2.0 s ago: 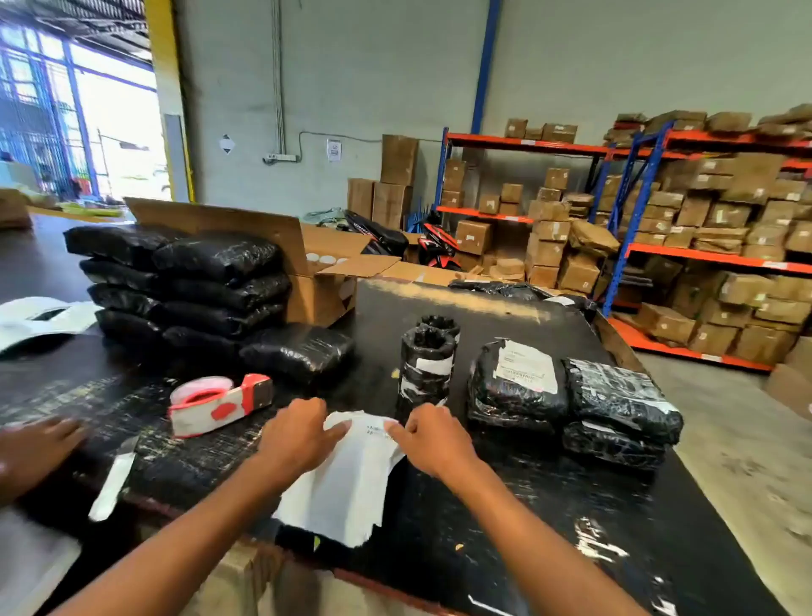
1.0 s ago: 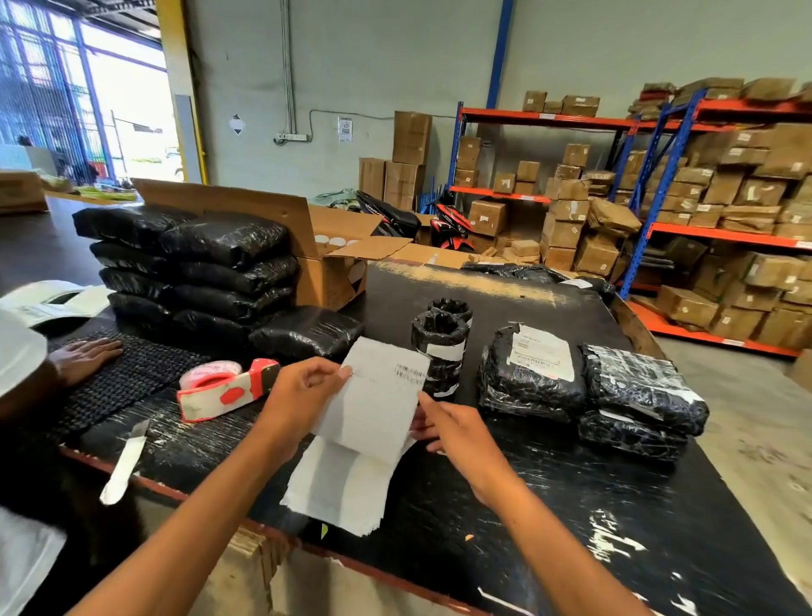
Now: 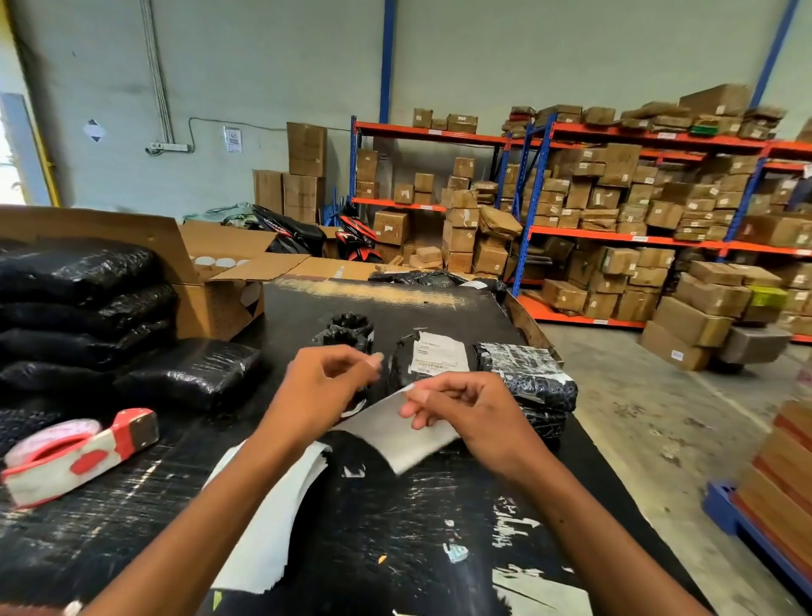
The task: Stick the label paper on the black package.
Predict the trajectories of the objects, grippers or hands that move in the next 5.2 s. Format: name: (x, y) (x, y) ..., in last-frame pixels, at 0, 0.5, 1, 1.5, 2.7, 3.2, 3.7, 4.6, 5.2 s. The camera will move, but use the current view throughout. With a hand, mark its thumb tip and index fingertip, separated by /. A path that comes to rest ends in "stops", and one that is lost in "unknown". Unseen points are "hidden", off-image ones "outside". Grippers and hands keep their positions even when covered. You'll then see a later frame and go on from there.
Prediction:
white shipping label: (397, 429) (435, 357) (412, 374) (437, 321) (439, 312) (447, 330) (446, 328) (458, 325) (456, 371)
black wrapped package: (431, 357) (431, 357) (431, 357) (431, 357) (431, 357) (431, 357) (431, 357) (449, 355) (443, 393)
white label backing sheet: hidden (457, 363) (461, 325) (325, 514) (345, 479) stops
left hand: (380, 356)/(383, 368) (372, 347)/(378, 374) (318, 345)/(328, 368) (355, 332)/(364, 345) (425, 333)/(421, 333) (417, 355)/(414, 359) (424, 358)/(400, 354) (431, 352)/(419, 360) (434, 379)/(410, 380)
right hand: (416, 393)/(404, 396) (505, 345)/(502, 349) (512, 339)/(503, 349) (374, 466)/(381, 471) (456, 341)/(469, 326) (450, 358)/(460, 335) (439, 349)/(435, 337) (441, 350)/(434, 340) (448, 353)/(472, 338)

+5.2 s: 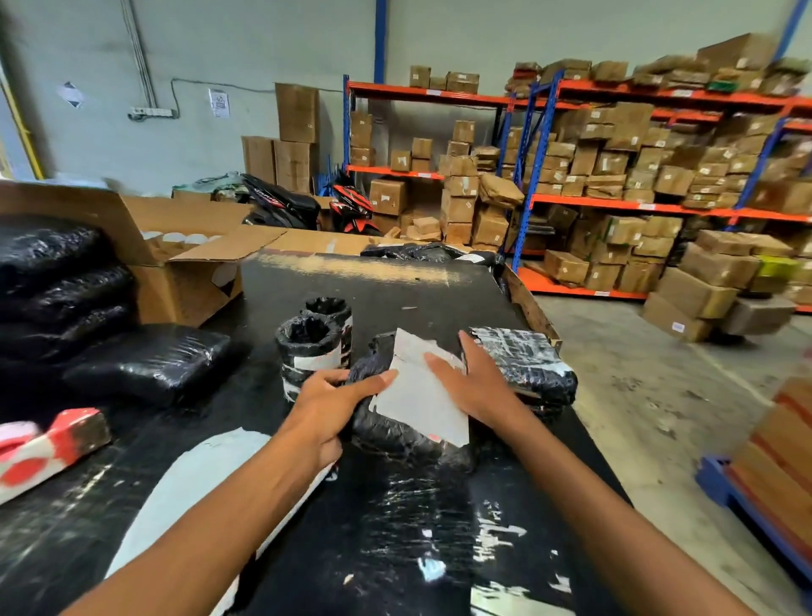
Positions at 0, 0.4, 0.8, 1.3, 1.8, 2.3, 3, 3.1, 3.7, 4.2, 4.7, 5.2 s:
white shipping label: (419, 390) (413, 483) (390, 502) (406, 496) stops
white shipping label: hidden hidden hidden (195, 524) (201, 442) (259, 401) (273, 418) (275, 423) (304, 407) (268, 387) (245, 323) (330, 342)
black wrapped package: (409, 409) (409, 512) (393, 525) (407, 514) stops
white label backing sheet: hidden hidden hidden hidden hidden hidden hidden hidden (348, 387) (457, 347) (299, 495) (294, 523)
left hand: (406, 383)/(383, 380) (382, 501)/(350, 501) (274, 471)/(262, 450) (184, 475)/(157, 496) (175, 419)/(184, 432) (205, 384)/(213, 391) (218, 399)/(227, 408) (233, 406)/(238, 415) (257, 387)/(260, 424) (194, 395)/(199, 418) (154, 356)/(180, 357) (269, 370)/(275, 356)
right hand: (426, 348)/(457, 328) (413, 486)/(460, 444) (359, 472)/(372, 442) (236, 507)/(252, 498) (255, 452)/(255, 490) (308, 431)/(292, 443) (307, 466)/(294, 472) (305, 462)/(288, 472) (378, 384)/(365, 401) (545, 306)/(544, 311) (318, 426)/(327, 446) (345, 400)/(341, 403)

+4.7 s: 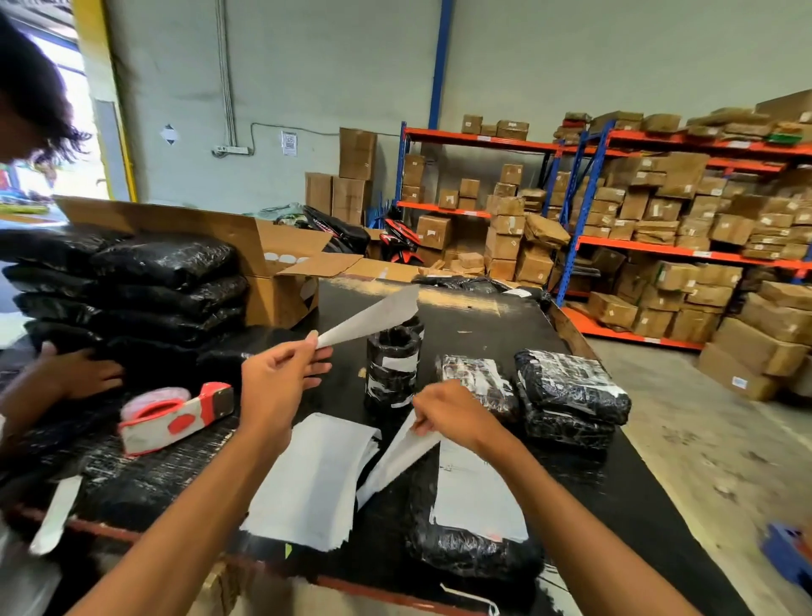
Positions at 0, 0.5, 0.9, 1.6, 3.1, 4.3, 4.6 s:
white shipping label: (372, 318) (437, 335) (600, 309) (587, 352) (572, 373) (616, 502) (613, 507)
black wrapped package: (571, 385) (571, 385) (571, 385) (571, 385) (572, 388) (615, 521) (611, 525)
white label backing sheet: (400, 455) (385, 486) stops
left hand: (312, 334)/(324, 338) (391, 352)/(394, 343) (543, 349)/(532, 328) (556, 354)/(560, 360) (562, 372)/(521, 370) (584, 526)/(548, 526) (574, 519)/(545, 532)
right hand: (415, 404)/(424, 419) (446, 380)/(436, 386) (606, 331)/(613, 315) (594, 363)/(602, 338) (570, 360)/(582, 353) (650, 532)/(645, 483) (643, 534)/(641, 492)

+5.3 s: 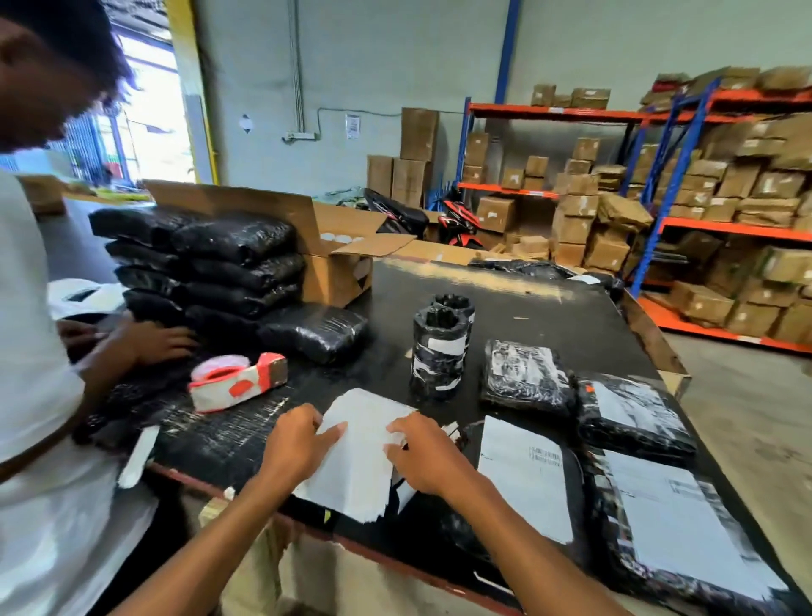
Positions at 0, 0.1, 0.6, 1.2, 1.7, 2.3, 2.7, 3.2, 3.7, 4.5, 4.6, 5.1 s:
white shipping label: (355, 451) (352, 452) (357, 440) (364, 414) (316, 358) (433, 375) (455, 372) (487, 433) (424, 362) (352, 342) (363, 336) (497, 332)
white label backing sheet: hidden hidden hidden hidden hidden hidden hidden hidden (492, 377) (443, 409) (429, 446) (418, 455)
left hand: (343, 421)/(317, 435) (340, 416)/(318, 427) (336, 399)/(325, 415) (326, 392)/(322, 408) (329, 352)/(334, 374) (421, 345)/(434, 342) (445, 356)/(449, 340) (459, 358)/(457, 348) (386, 361)/(386, 385) (318, 337)/(331, 350) (322, 336)/(337, 347) (450, 336)/(464, 341)
right hand: (386, 440)/(388, 423) (387, 441)/(386, 424) (389, 450)/(386, 431) (388, 446)/(387, 440) (395, 441)/(385, 438) (468, 382)/(464, 373) (517, 409)/(502, 415) (500, 392)/(484, 393) (542, 344)/(536, 351) (478, 366)/(470, 388) (446, 402)/(457, 427) (516, 340)/(498, 350)

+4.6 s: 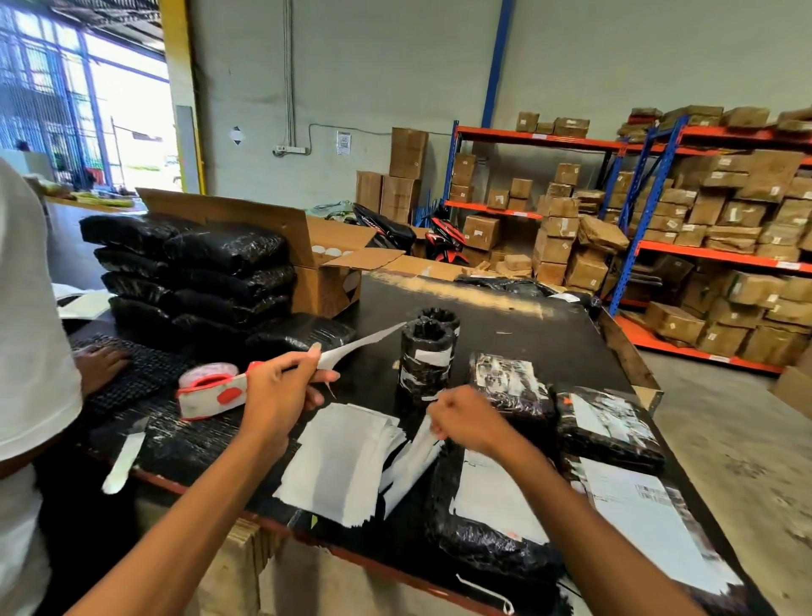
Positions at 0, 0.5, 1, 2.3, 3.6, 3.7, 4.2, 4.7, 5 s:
white shipping label: (355, 344) (518, 330) (650, 315) (535, 333) (529, 339) (537, 334) (569, 338) (596, 337) (550, 392)
black wrapped package: (511, 387) (511, 387) (511, 387) (511, 387) (511, 387) (511, 387) (524, 377) (550, 375) (526, 425)
left hand: (317, 343)/(330, 354) (438, 346)/(451, 351) (546, 319)/(541, 317) (498, 365)/(489, 361) (487, 377)/(464, 382) (487, 374)/(464, 381) (518, 372)/(472, 381) (526, 365)/(489, 379) (496, 410)/(457, 427)
right hand: (433, 410)/(443, 434) (499, 350)/(483, 361) (616, 335)/(620, 320) (525, 373)/(531, 356) (495, 381)/(492, 361) (511, 385)/(499, 368) (529, 375)/(517, 366) (560, 370)/(574, 355) (552, 415)/(562, 395)

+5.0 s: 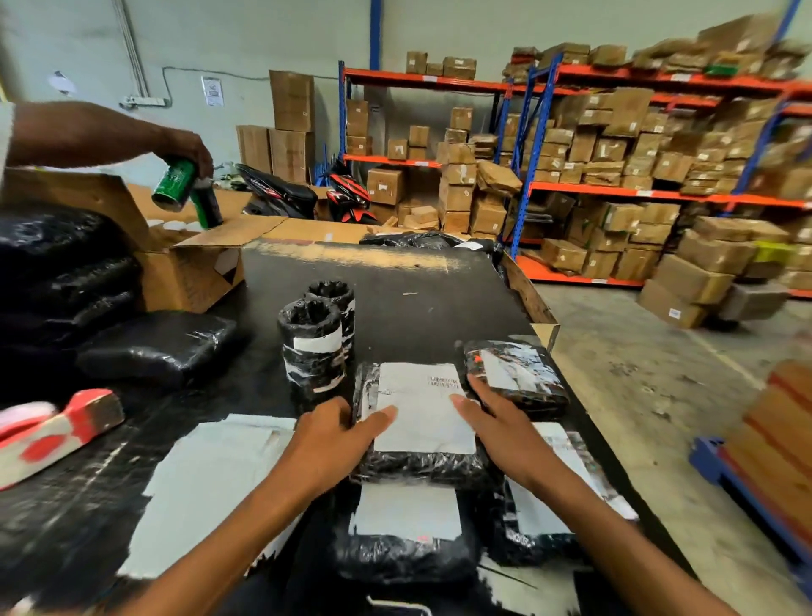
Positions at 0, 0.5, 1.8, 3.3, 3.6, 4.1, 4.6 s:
white shipping label: (422, 408) (414, 436) (409, 444) stops
white shipping label: hidden hidden (167, 413) (168, 423) (194, 410) (118, 445) (196, 392)
black wrapped package: (419, 424) (407, 453) stops
white label backing sheet: hidden hidden hidden (171, 403) (301, 355) (261, 467) (269, 515)
left hand: (392, 401)/(350, 429) (352, 433)/(328, 459) (125, 406)/(132, 406) (138, 408)/(153, 431) (120, 435)/(111, 469) (33, 410)/(58, 431) (145, 359)/(161, 367)
right hand: (453, 392)/(464, 363) (436, 409)/(438, 395) (247, 441)/(233, 443) (279, 377)/(258, 399) (401, 284)/(393, 291) (285, 375)/(306, 402) (308, 343)/(314, 390)

